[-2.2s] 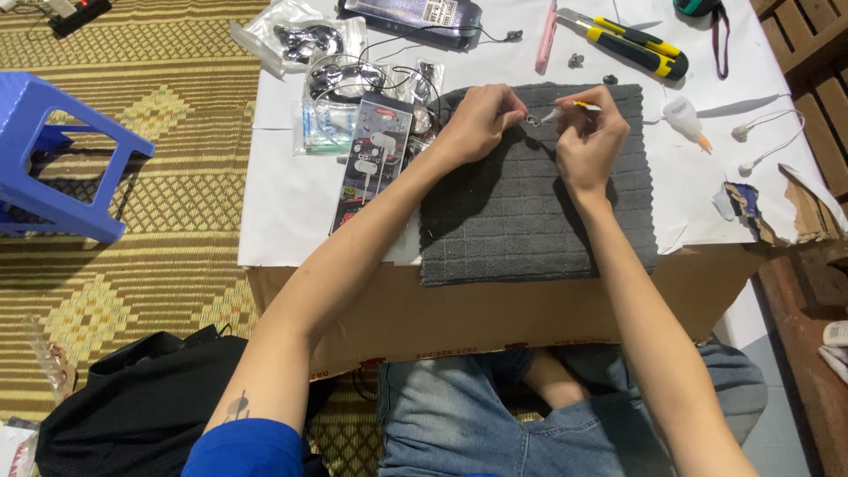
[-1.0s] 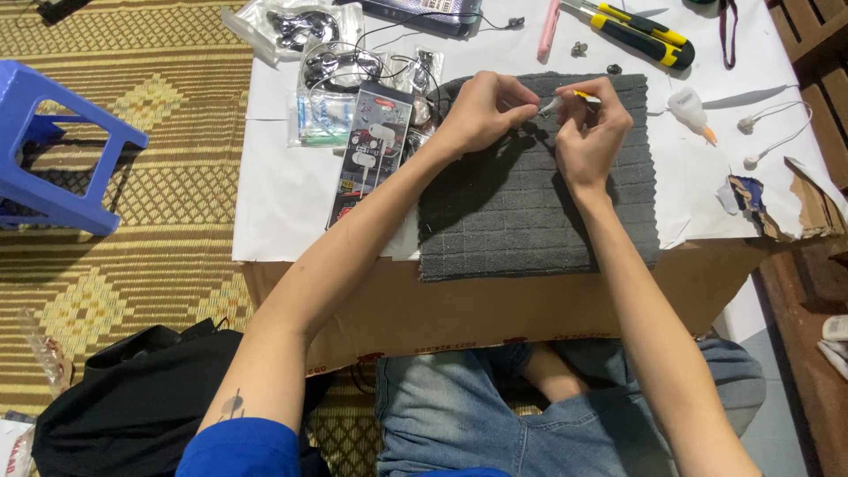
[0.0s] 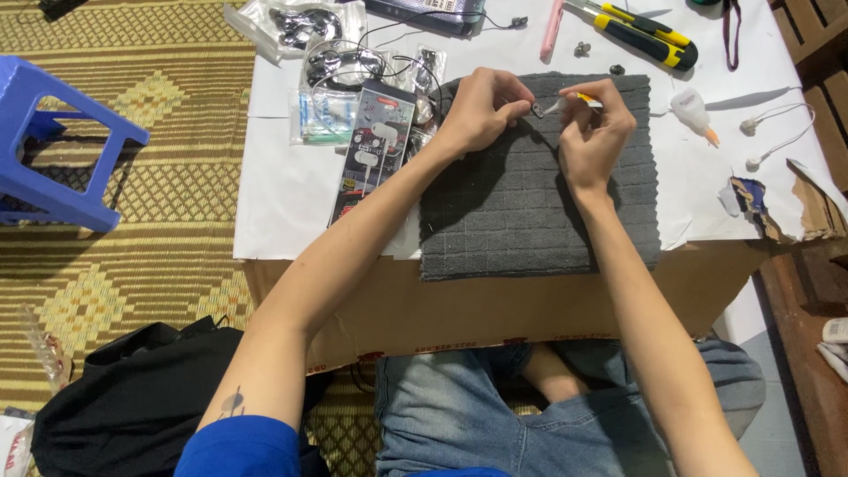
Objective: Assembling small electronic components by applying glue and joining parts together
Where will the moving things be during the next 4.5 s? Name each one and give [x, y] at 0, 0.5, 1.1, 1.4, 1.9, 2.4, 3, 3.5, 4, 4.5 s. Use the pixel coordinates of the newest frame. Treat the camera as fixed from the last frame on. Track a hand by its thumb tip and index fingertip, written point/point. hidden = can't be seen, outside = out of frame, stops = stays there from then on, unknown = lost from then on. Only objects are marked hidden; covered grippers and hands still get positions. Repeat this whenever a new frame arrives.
dark wired earbud housing: [537, 109] [537, 107] [533, 101] [534, 103] [536, 105] [533, 102] [538, 101] [537, 108] [528, 94] [534, 86]
left hand: [527, 109]/[530, 106] [529, 110]/[532, 104] [522, 101]/[524, 99] [523, 105]/[527, 101] [525, 106]/[527, 104] [523, 102]/[525, 101] [525, 101]/[528, 99] [530, 102]/[531, 98] [518, 91]/[523, 89] [523, 88]/[533, 80]
right hand: [570, 107]/[563, 93] [563, 108]/[557, 91] [566, 111]/[557, 87] [566, 111]/[553, 87] [564, 105]/[555, 84] [567, 109]/[558, 85] [572, 115]/[558, 83] [582, 100]/[558, 88] [554, 99]/[558, 72] [564, 116]/[555, 78]

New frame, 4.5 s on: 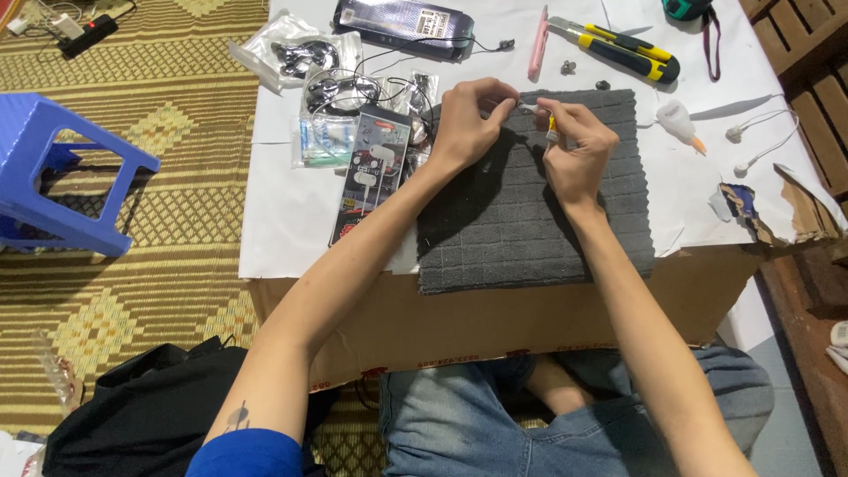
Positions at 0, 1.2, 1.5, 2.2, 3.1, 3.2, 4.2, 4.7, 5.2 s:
right hand: [551, 132]/[539, 96] [539, 116]/[535, 90] [533, 113]/[538, 87] [524, 111]/[530, 101] [542, 125]/[538, 116] stops

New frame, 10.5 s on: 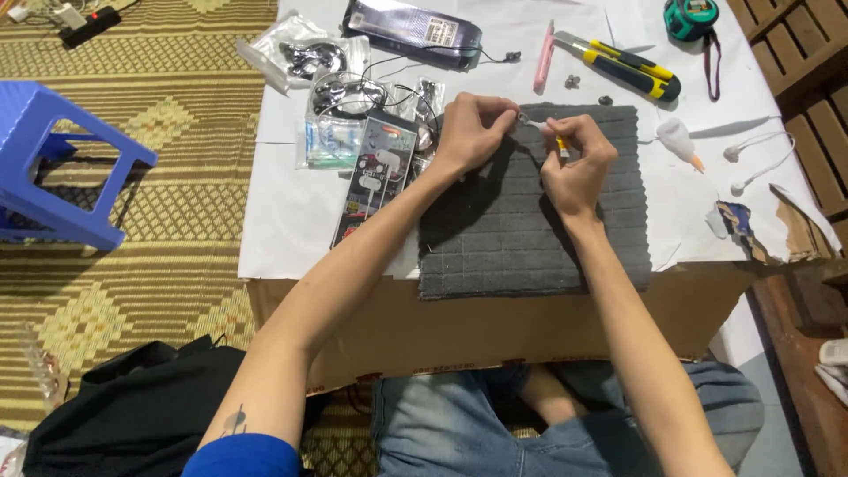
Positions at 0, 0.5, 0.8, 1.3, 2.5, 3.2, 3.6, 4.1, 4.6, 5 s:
right hand: [548, 125]/[546, 128] [546, 130]/[536, 125] [545, 140]/[542, 127] [548, 137]/[544, 127] [546, 141]/[534, 111] [561, 131]/[557, 112] [556, 137]/[545, 114] [557, 134]/[553, 113] [555, 133]/[547, 116] [564, 138]/[557, 111]

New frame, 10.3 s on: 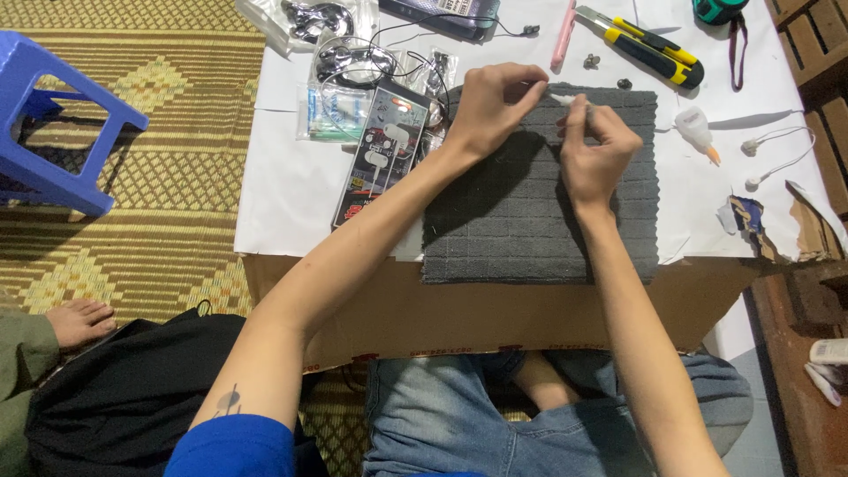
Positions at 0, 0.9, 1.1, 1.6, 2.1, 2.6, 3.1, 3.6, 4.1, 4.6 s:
small yellow glue tube with white nozzle: [567, 103] [576, 109] [568, 108] [602, 104] [570, 118] [558, 131] stops
dark wired earbud housing: [549, 87] [544, 84] [547, 83] [534, 62] [535, 63] [535, 65] [548, 75] [557, 85] stops
small black earbud cap: [624, 83] [624, 83] [624, 83] [624, 83] [624, 83] [616, 86] [567, 81] stops
left hand: [545, 92]/[552, 81] [536, 80]/[540, 74] [539, 80]/[543, 73] [526, 62]/[528, 55] [525, 68]/[526, 58] [524, 73]/[527, 68] [536, 87]/[540, 77] [548, 99]/[549, 88] [555, 105]/[555, 88] [553, 106]/[551, 93]
right hand: [573, 98]/[561, 116] [565, 102]/[570, 82] [561, 109]/[564, 82] [592, 94]/[592, 84] [572, 112]/[584, 122] [617, 90]/[627, 82] [576, 93]/[565, 85] [569, 99]/[563, 98] stops

